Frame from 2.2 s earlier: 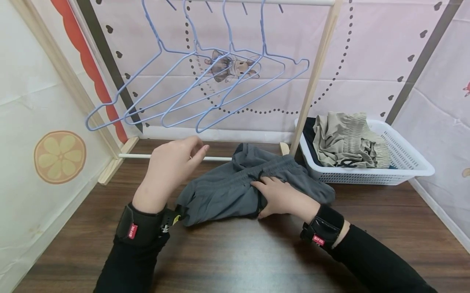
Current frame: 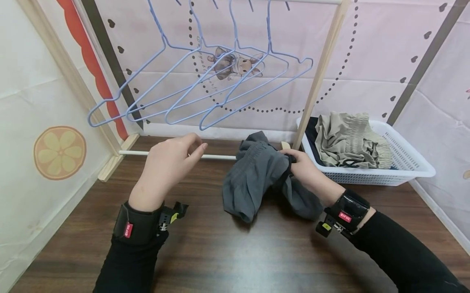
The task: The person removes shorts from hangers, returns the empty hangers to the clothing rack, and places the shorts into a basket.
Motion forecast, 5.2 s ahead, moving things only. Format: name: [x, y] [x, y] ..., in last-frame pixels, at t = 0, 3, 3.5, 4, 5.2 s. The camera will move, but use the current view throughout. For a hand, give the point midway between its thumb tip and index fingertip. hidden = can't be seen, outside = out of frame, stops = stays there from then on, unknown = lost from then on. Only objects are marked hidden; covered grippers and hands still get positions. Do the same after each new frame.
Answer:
dark gray shorts: [266, 175] hidden [379, 125] hidden [389, 123]
left hand: [195, 147] [212, 152] stops

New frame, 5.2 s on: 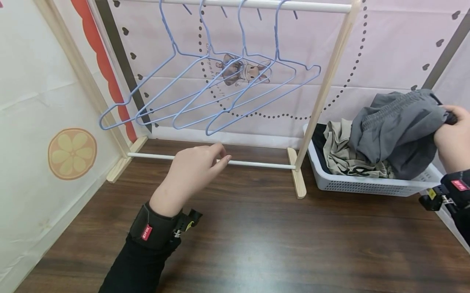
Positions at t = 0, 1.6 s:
dark gray shorts: [399, 132] [371, 146]
right hand: [420, 112] [348, 151]

